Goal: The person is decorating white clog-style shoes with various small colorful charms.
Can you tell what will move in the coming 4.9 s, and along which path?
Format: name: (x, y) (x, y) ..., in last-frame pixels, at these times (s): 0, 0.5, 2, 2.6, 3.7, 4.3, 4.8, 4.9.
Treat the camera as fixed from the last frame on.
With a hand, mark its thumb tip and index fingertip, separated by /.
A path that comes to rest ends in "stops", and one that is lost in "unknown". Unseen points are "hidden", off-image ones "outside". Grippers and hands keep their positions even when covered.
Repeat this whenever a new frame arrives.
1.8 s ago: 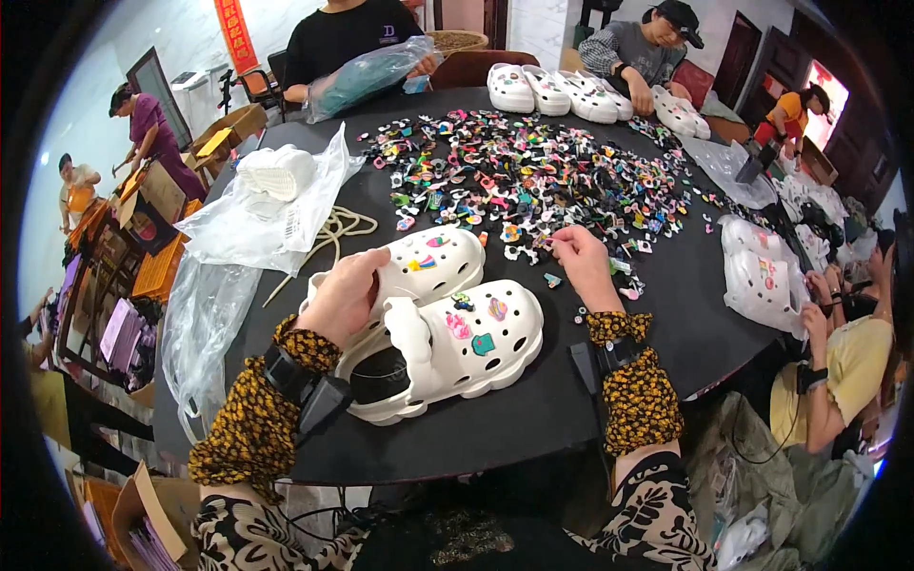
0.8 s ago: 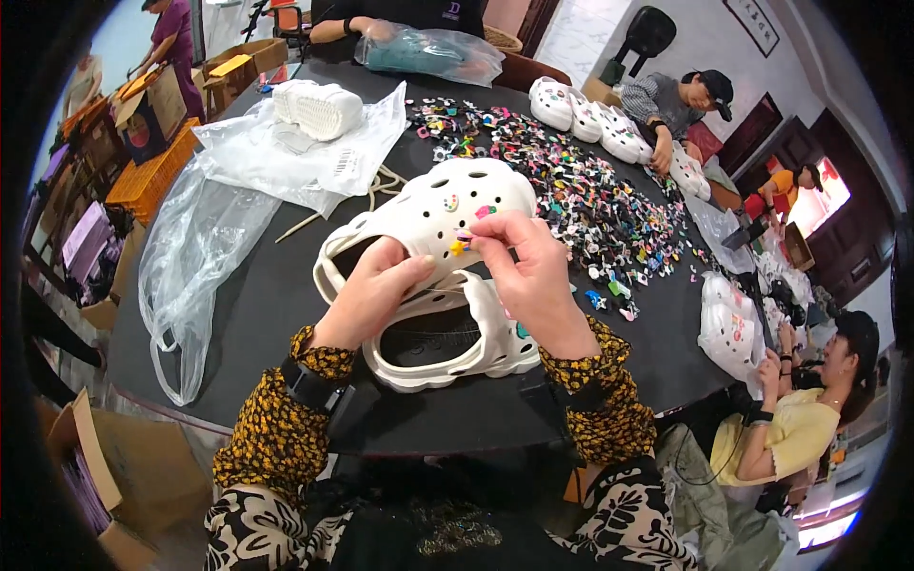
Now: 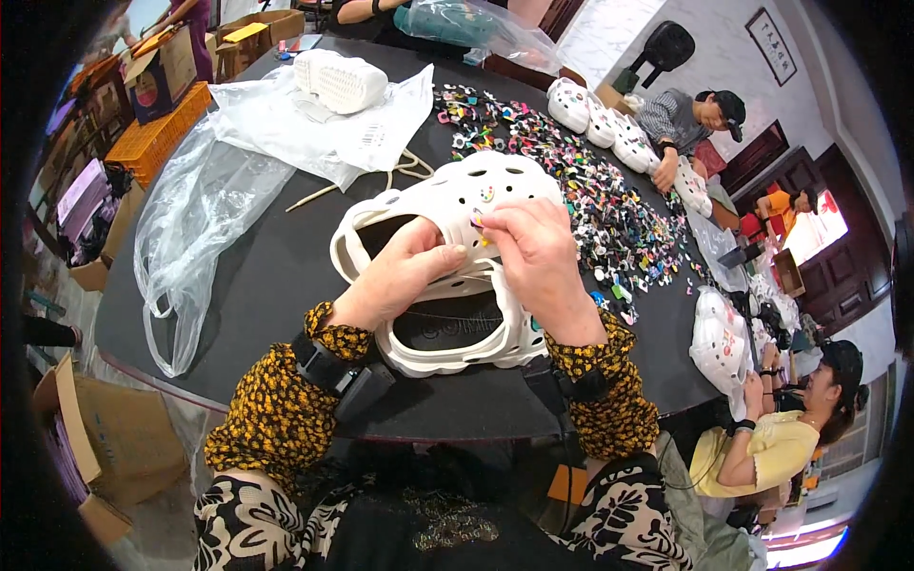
white clog with rainbow star charm: (446, 216) (445, 220) (458, 216) (470, 229) stops
round orange and black charm: hidden hidden hidden hidden hidden (605, 227) (599, 245) (592, 245)
left hand: (465, 248)/(477, 228) (463, 250)/(474, 232) (451, 251)/(464, 234) (450, 258)/(460, 239) (451, 280)/(454, 257) (445, 274)/(458, 247) (460, 269)/(472, 246) (458, 266)/(469, 246)
right hand: (492, 230)/(489, 223) (492, 227)/(489, 220) (480, 219)/(484, 208) (632, 243)/(633, 238) (573, 202)/(571, 197) (609, 227)/(610, 219) (606, 248)/(611, 243) (601, 249)/(605, 243)

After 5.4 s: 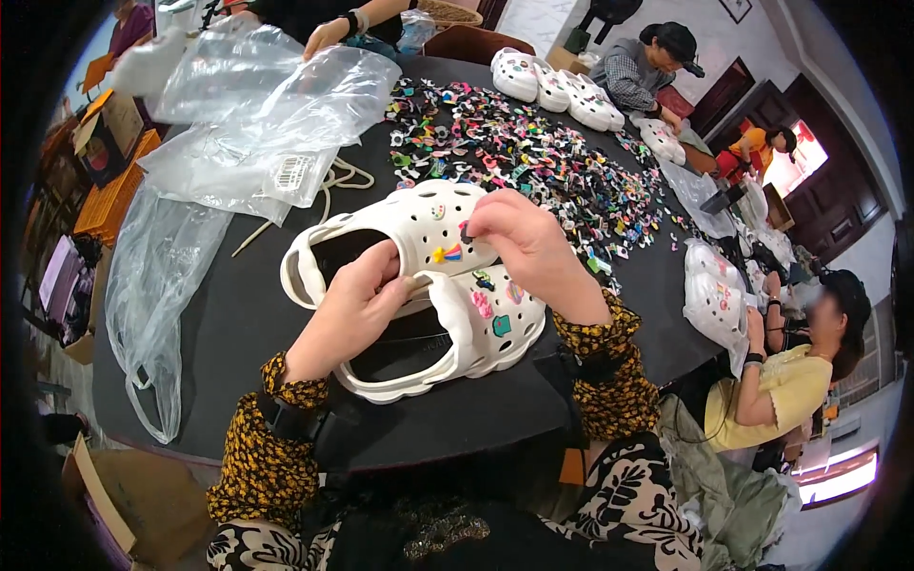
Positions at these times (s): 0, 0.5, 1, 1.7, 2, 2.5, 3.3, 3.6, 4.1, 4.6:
round orange and black charm: (467, 231) (439, 234) (443, 230) (443, 232) (445, 229) (442, 230) (441, 234) hidden hidden hidden
right hand: (487, 235)/(478, 230) (451, 241)/(448, 232) (456, 245)/(456, 231) (471, 256)/(454, 236) (462, 239)/(457, 228) (461, 236)/(453, 228) (466, 271)/(453, 245) (439, 275)/(435, 255) (424, 264)/(427, 250) (431, 261)/(430, 246)

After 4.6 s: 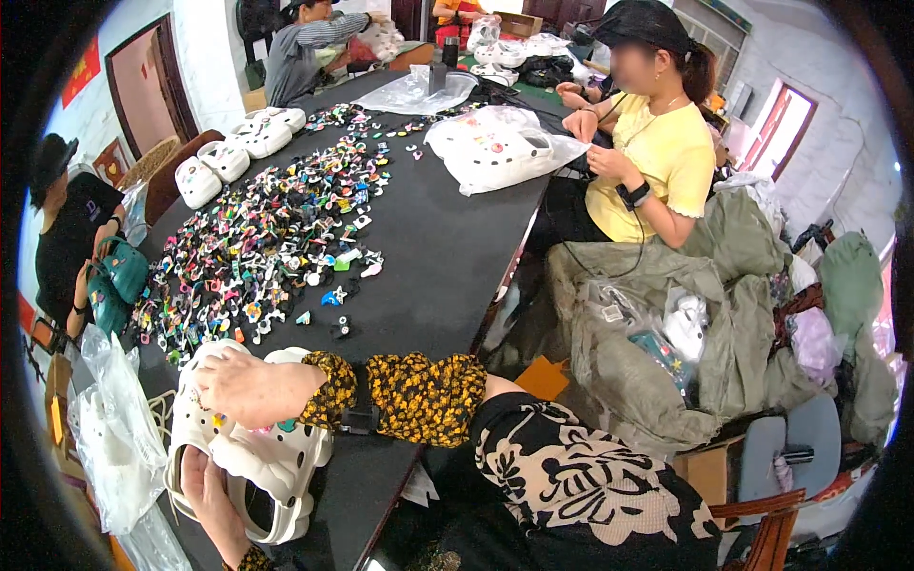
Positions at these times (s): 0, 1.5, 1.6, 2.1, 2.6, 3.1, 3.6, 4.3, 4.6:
round orange and black charm: hidden (221, 387) (220, 390) (224, 391) (227, 396) (210, 398) (210, 394) (205, 394) (194, 389)
left hand: (213, 457)/(204, 433) (224, 443)/(221, 422) (221, 444)/(222, 427) (223, 444)/(234, 454) (223, 448)/(232, 456) (213, 445)/(223, 452) (214, 443)/(223, 456) (216, 452)/(215, 456) (221, 465)/(199, 451)
right hand: (231, 414)/(222, 405) (228, 387)/(217, 392) (230, 388)/(217, 394) (244, 397)/(229, 398) (244, 401)/(227, 402) (234, 372)/(219, 381) (244, 352)/(234, 350) (394, 357)/(406, 366) (392, 355)/(410, 371)

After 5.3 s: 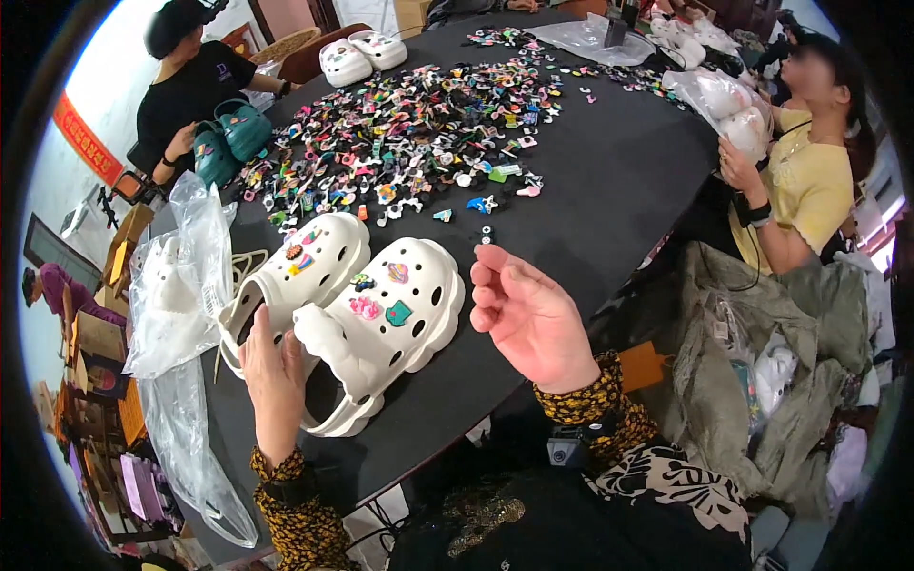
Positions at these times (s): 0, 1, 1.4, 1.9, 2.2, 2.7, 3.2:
white clog with rainbow star charm: (293, 283) (294, 281) (296, 277) (403, 236) (552, 137) (585, 137) (616, 155)
white clog with teal and pink charms: (374, 328) (374, 328) (367, 327) (490, 319) (608, 211) (658, 162) (706, 191)
round orange and black charm: (294, 251) (294, 256) (295, 257) (405, 212) hidden hidden hidden
left hand: (288, 335)/(261, 306) (299, 348)/(270, 308) (291, 333)/(274, 332) (385, 290)/(360, 283) (509, 152)/(488, 148) (584, 155)/(581, 133) (524, 245)/(533, 217)
right hand: (511, 266)/(487, 256) (476, 340)/(493, 366) (494, 344)/(510, 370) (591, 316)/(583, 339) (663, 298)/(651, 325) (663, 302)/(656, 330) (613, 310)/(608, 337)

